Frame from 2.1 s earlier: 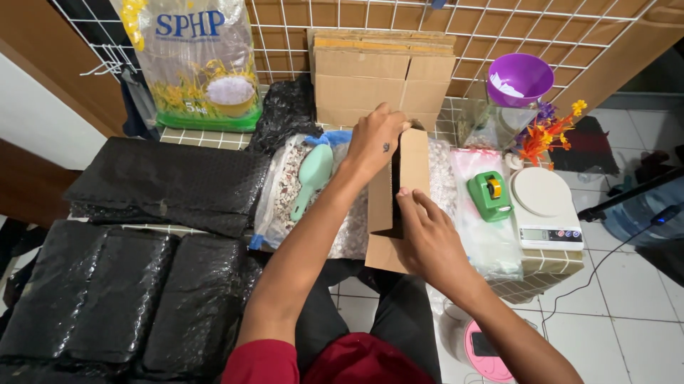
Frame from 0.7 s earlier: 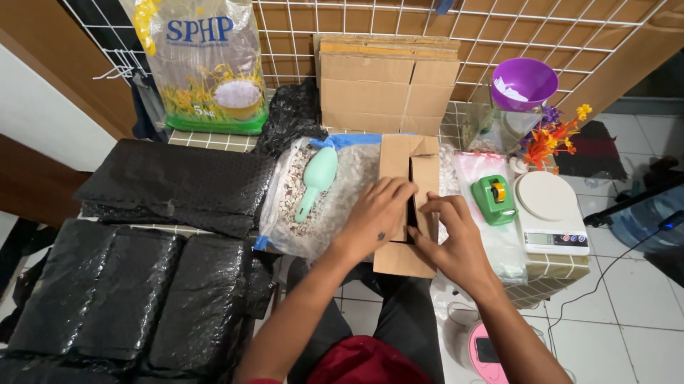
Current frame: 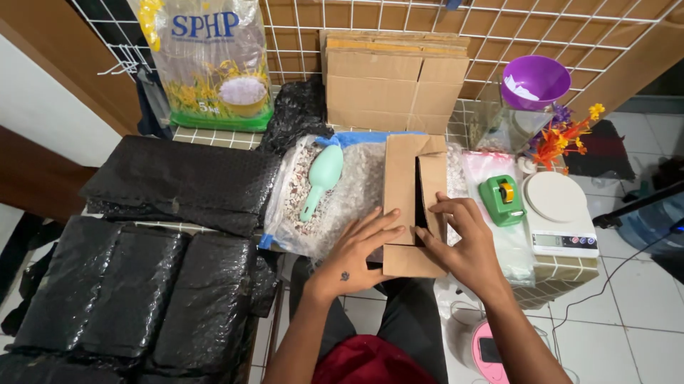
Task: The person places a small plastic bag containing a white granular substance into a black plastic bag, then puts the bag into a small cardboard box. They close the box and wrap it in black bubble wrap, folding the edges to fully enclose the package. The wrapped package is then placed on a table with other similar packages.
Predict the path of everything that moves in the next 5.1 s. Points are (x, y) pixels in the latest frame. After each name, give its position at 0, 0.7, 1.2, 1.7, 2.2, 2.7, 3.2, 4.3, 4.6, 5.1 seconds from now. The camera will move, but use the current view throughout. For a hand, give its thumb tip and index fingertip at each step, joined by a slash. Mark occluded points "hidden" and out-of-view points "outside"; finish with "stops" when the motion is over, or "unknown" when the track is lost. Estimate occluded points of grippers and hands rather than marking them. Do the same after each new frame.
small cardboard box: (415, 199) (412, 192) (412, 194) (412, 192) (418, 195) (410, 191) (403, 190) (400, 193) (398, 192) (394, 195)
left hand: (393, 271)/(405, 227) (396, 224)/(399, 230) (396, 226)/(406, 216) (418, 240)/(402, 213) (402, 234)/(392, 202) (369, 187)/(365, 175) (377, 184)/(359, 158) (380, 190)/(371, 165) (364, 177)/(352, 152) (247, 189)/(236, 180)
right hand: (417, 231)/(431, 210) (435, 219)/(439, 212) (410, 238)/(419, 215) (422, 197)/(419, 185) (425, 163)/(443, 144) (446, 177)/(462, 167) (425, 169)/(428, 162) (416, 175)/(424, 162) stops

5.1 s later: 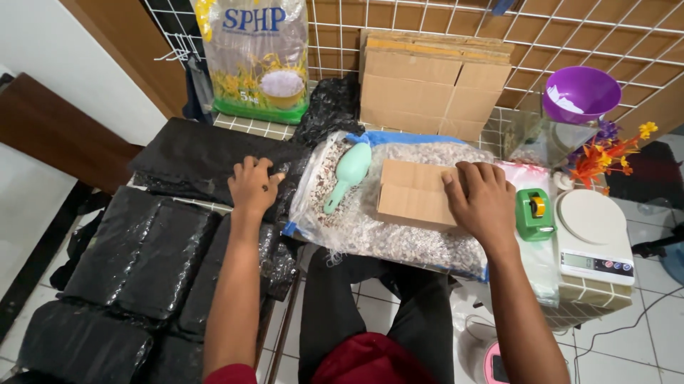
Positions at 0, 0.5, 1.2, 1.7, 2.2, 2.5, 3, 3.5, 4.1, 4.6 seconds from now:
black bubble wrap sheet: (219, 163) (216, 165) (299, 150) (410, 210) (431, 191) (445, 212) (445, 213) (439, 153) (441, 150) (444, 129)
left hand: (280, 178)/(270, 169) (286, 180)/(280, 177) (274, 109)/(278, 96) (454, 165)/(462, 145) (447, 118)/(432, 103) (462, 127)/(437, 119) (499, 137)/(485, 115) (418, 133)/(420, 91) (411, 126)/(421, 118) (402, 210)/(409, 212)
right hand: (446, 179)/(458, 167) (446, 181)/(457, 169) (454, 188)/(461, 159) (460, 218)/(503, 151) (519, 241)/(501, 179) (566, 213)/(574, 178) (491, 159)/(494, 144) (513, 130)/(525, 99) (511, 135)/(558, 87) (530, 94)/(573, 55)

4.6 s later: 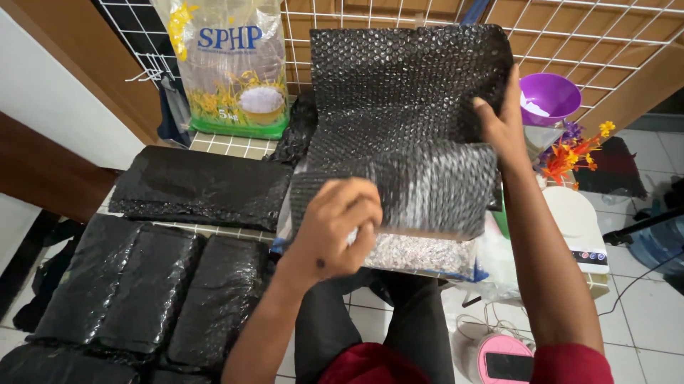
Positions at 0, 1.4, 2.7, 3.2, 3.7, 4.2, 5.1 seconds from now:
small cardboard box: hidden hidden (641, 222) (475, 220) (426, 216) (426, 214) (419, 214)
black bubble wrap sheet: (401, 144) (401, 200) (399, 207) (401, 200) (404, 193) (405, 192) (406, 218)
left hand: (368, 224)/(376, 226) (413, 175)/(406, 165) (432, 225)/(411, 176) (411, 208)/(394, 163) (364, 290)/(361, 307) (370, 304)/(378, 295) (369, 337)/(389, 324)
right hand: (480, 104)/(513, 67) (467, 224)/(467, 198) outside (540, 233)/(530, 199) (479, 221)/(478, 197) (480, 218)/(482, 197) (475, 219)/(485, 201)

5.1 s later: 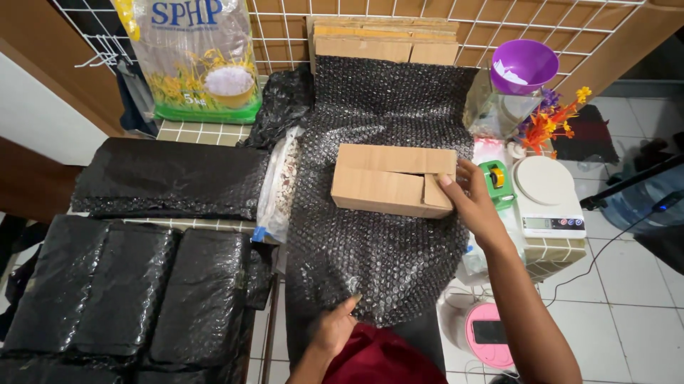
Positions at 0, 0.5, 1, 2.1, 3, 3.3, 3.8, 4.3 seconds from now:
black bubble wrap sheet: (383, 187) (377, 154) (373, 147) (371, 145) (376, 145) stops
left hand: (353, 304)/(373, 290) (344, 221)/(359, 206) (337, 151)/(382, 151) (441, 200)/(415, 160) (417, 184)/(401, 147) (404, 166)/(388, 140) (405, 166)/(390, 143) (407, 166)/(393, 143)
right hand: (447, 180)/(458, 162) (391, 301)/(415, 215) (417, 232)/(415, 205) (432, 211)/(470, 182) (461, 175)/(484, 153) (489, 171)/(488, 156) (464, 215)/(459, 209) (505, 197)/(492, 192)

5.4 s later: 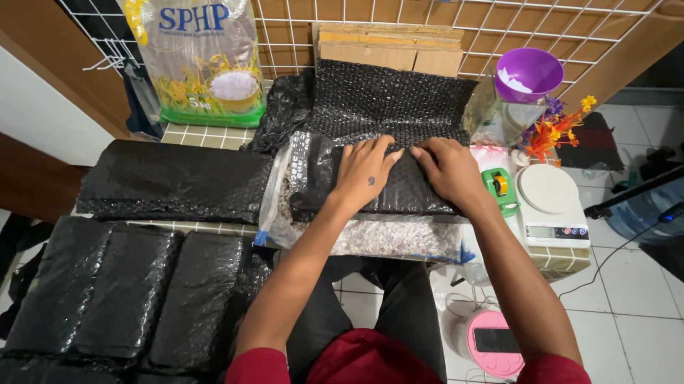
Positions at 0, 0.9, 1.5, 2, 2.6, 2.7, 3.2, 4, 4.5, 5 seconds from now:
left hand: (399, 155)/(394, 142) (398, 153)/(395, 139) (411, 157)/(414, 132) (393, 165)/(415, 140) (412, 171)/(419, 171) (413, 173)/(421, 171) (413, 174)/(420, 171) (410, 171)/(417, 171) (413, 170)/(423, 167) (420, 167)/(432, 163)
right hand: (416, 154)/(421, 153) (418, 150)/(428, 152) (451, 170)/(450, 138) (456, 160)/(450, 148) (428, 159)/(428, 144) (438, 164)/(444, 141) (462, 204)/(459, 187) (470, 196)/(464, 189) (452, 189)/(453, 185) (425, 199)/(432, 187)

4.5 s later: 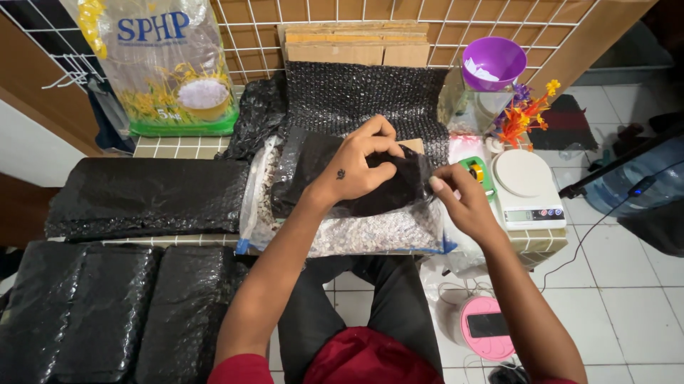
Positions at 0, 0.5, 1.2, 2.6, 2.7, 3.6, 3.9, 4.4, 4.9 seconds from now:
black bubble wrap sheet: (359, 143) (359, 144) (357, 144) (356, 145) (356, 145) (353, 143) (354, 142) (352, 144) (346, 146)
left hand: (389, 166)/(399, 162) (396, 162)/(407, 157) (406, 158)/(406, 142) (391, 153)/(398, 130) (393, 155)/(401, 128) (394, 158)/(394, 152) (395, 150)/(392, 146) (389, 148)/(381, 134) (397, 174)/(399, 155)
right hand: (430, 182)/(431, 178) (403, 193)/(410, 181) (406, 179)/(416, 144) (409, 170)/(413, 152) (409, 172)/(412, 155) (405, 196)/(422, 153) (410, 187)/(421, 159) (409, 186)/(405, 169) (406, 182)/(401, 163)

